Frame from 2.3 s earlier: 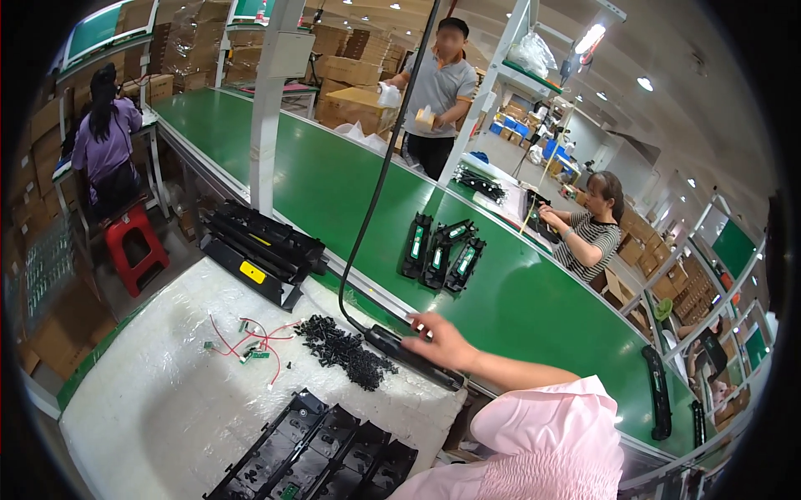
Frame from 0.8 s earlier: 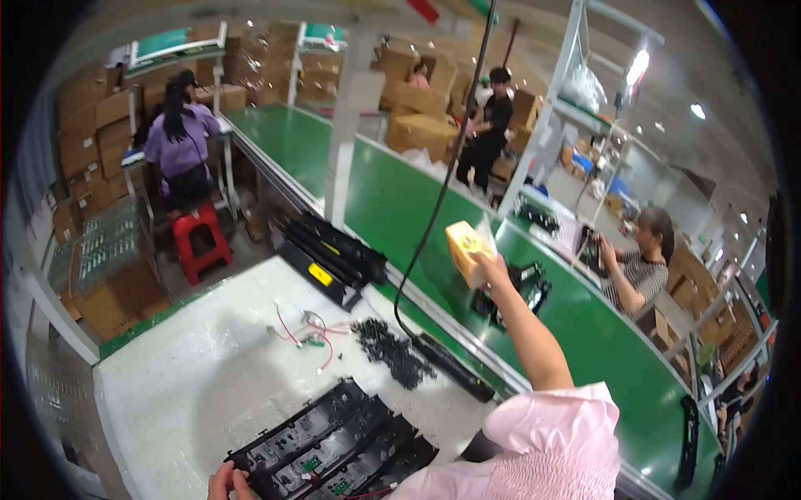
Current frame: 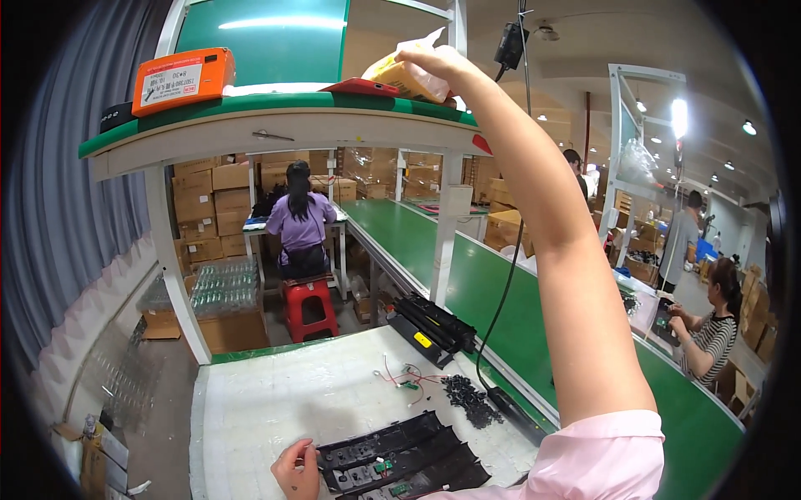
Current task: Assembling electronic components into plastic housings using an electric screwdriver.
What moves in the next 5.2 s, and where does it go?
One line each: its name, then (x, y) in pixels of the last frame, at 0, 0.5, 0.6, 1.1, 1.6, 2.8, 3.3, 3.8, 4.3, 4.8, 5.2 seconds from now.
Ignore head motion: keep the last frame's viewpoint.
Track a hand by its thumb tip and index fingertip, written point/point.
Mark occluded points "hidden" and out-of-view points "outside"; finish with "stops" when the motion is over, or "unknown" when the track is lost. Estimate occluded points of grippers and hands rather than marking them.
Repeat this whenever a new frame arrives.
black electric screwdriver: (516, 415) (516, 415) (516, 415) (517, 415) (546, 393) (552, 376) (554, 375) (554, 378) (544, 384) (515, 395) (438, 431)
left hand: (311, 448)/(307, 440) (306, 454)/(303, 447) (307, 459)/(306, 453) (320, 445)/(320, 437) (376, 398)/(376, 393) (425, 429)/(427, 423) (442, 427)/(447, 421) (484, 421)/(484, 411) (475, 423)/(472, 418) (437, 432)/(434, 427) (366, 471)/(360, 463)
right hand: (395, 53)/(416, 57) (415, 56)/(440, 44) (444, 116)/(451, 83) (502, 412)/(511, 388) (530, 389)/(532, 372) (540, 364)/(542, 352) (549, 363)/(545, 350) (569, 355)/(559, 334) (562, 363)/(553, 348) (533, 381)/(524, 362) (449, 428)/(424, 402)

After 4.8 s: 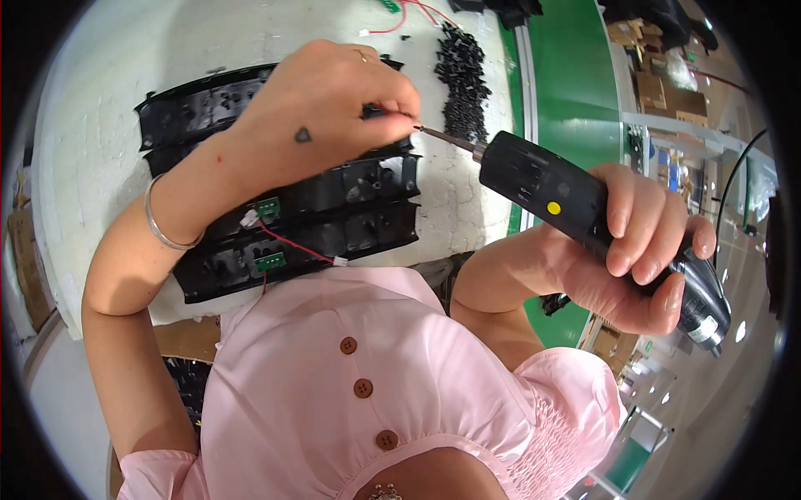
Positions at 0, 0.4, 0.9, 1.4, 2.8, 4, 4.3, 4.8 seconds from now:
black electric screwdriver: (601, 219) (377, 201) (254, 171) (181, 216) (276, 226) (160, 255) (568, 111) (594, 178)
left hand: (398, 124)/(400, 110) (226, 156)/(216, 140) (240, 156)/(233, 141) (237, 155)/(232, 141) (245, 177)/(241, 147) (244, 174)/(242, 124) (232, 181)/(230, 127) (216, 150)/(224, 112)
right hand: (676, 301)/(704, 258) (504, 295)/(568, 110) (291, 185)/(228, 30) (186, 228)/(162, 131) (367, 442)/(276, 381) (162, 290)/(174, 193) (662, 124)/(689, 40) (597, 155)/(614, 143)

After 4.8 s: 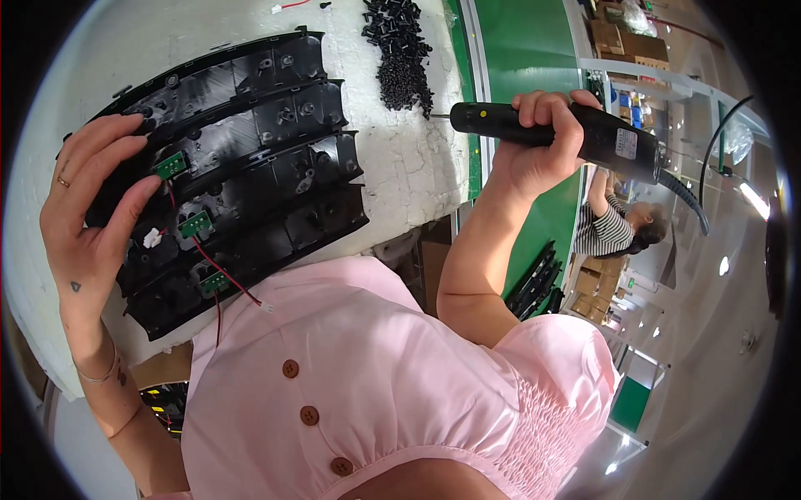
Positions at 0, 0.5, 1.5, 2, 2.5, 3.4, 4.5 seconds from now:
black electric screwdriver: (557, 130) (569, 138) (594, 150) (611, 183) (605, 172) (588, 155) outside
green circuit board with red wire: hidden hidden hidden outside outside hidden (158, 109)
left hand: (135, 181)/(132, 141) (336, 88)/(350, 60) (429, 96)/(427, 80) (423, 98)/(421, 87) outside unknown
right hand: (558, 104)/(576, 89) (596, 132)/(614, 111) (644, 177)/(662, 149) (637, 221)/(672, 193) (630, 185)/(659, 156) (632, 170)/(663, 134) unknown

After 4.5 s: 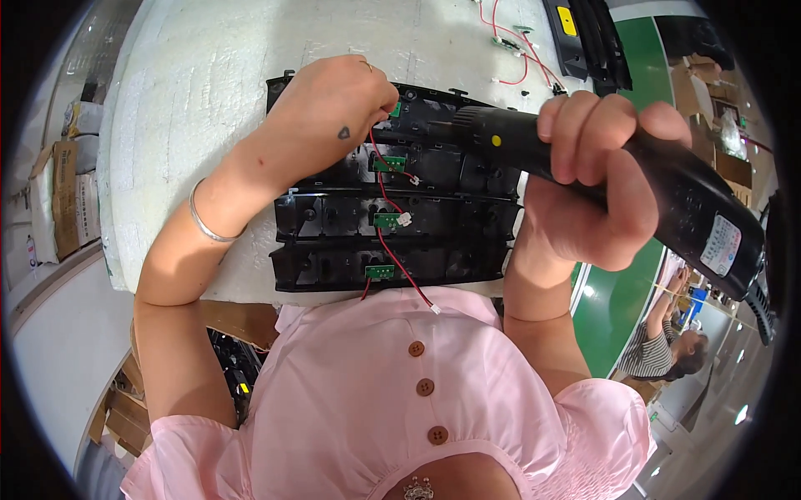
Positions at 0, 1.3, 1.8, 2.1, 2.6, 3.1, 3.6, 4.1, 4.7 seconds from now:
black electric screwdriver: (613, 169) (583, 162) (640, 202) (644, 210) (654, 261) (647, 269) (584, 143) (529, 91) (519, 87)
left hand: (378, 110)/(383, 100) (383, 111)/(382, 108) (368, 108)/(377, 100) (409, 114)/(417, 102) (504, 166)/(508, 151) (486, 165)/(490, 152) (349, 108)/(357, 77) (364, 110)/(365, 91) (364, 113)/(365, 97)
right hand: (621, 174)/(662, 90) (428, 105)/(450, 66) (634, 178)/(649, 161) (647, 193)/(666, 178) (697, 321)/(726, 287) (683, 340)/(727, 301) (604, 158)/(641, 44) (513, 91)/outside (457, 78)/(460, 13)

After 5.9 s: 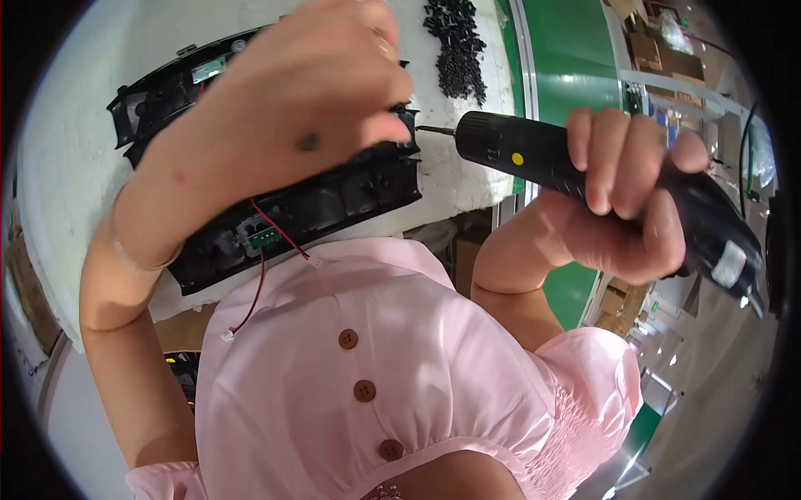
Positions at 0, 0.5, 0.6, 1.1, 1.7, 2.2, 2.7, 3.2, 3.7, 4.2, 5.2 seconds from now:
black electric screwdriver: (607, 181) (628, 202) (629, 212) (586, 219) (172, 2) (152, 39) (173, 5) (585, 136) (580, 138) (566, 123) (560, 118)
black plastic housing: (200, 77) (200, 77) (200, 77) (200, 77) (200, 77) (200, 77) (200, 77) (200, 77) (200, 77) (200, 77) (262, 62)
black plastic housing: (294, 225) (294, 225) (294, 225) (294, 225) (294, 225) (294, 225) (294, 225) (285, 218) (294, 128) (251, 71) (251, 39)
left hand: (399, 119)/(405, 91) (378, 111)/(370, 95) (376, 112)/(366, 97) (320, 100)/(313, 86) (159, 69)/(161, 26) (198, 62)/(200, 52) (194, 64)/(196, 61) (237, 288)/(248, 232) (66, 257)/(110, 178) (164, 58)/(162, 57) (222, 83)/(250, 10)
right hand: (660, 224)/(698, 156) (716, 330)/(758, 270) (717, 348)/(757, 296) (677, 421)/(747, 366) unknown

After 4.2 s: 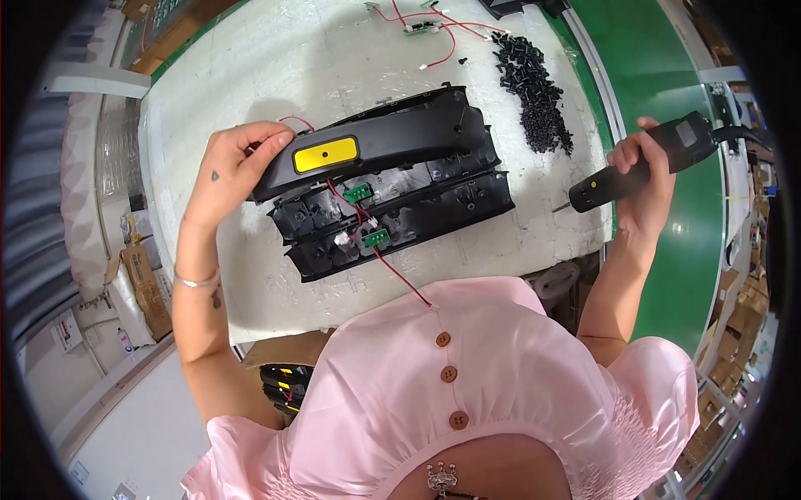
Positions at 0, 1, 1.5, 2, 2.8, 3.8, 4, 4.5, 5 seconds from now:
black electric screwdriver: (642, 162) (635, 158) (632, 157) (643, 169) (598, 158) (582, 145) stops
black plastic housing: (376, 115) (375, 145) (370, 151) (252, 111) (162, 244) stops
black plastic housing: (386, 187) (386, 187) (386, 187) (386, 187) (386, 187) (365, 183) (352, 193) (204, 204) (199, 208)
black plastic housing: (400, 226) (400, 226) (400, 226) (400, 226) (413, 227) (362, 160) (351, 176) (192, 201) (181, 212)
black plastic housing: (367, 146) (360, 121) (353, 130) (245, 101) (160, 229) stops
left hand: (290, 141)/(288, 137) (344, 159)/(352, 99) (351, 151)/(357, 92) (241, 164)/(214, 109) (356, 290)/(343, 245) (325, 184)/(317, 139) (360, 196)/(350, 131) (207, 205)/(161, 184) (199, 207)/(151, 187)
right hand: (644, 134)/(637, 118) (642, 141)/(639, 120) (634, 130)/(631, 109) (645, 142)/(642, 119) (592, 155)/(614, 132) (417, 182)/(388, 125) (428, 175)/(387, 113) outside outside

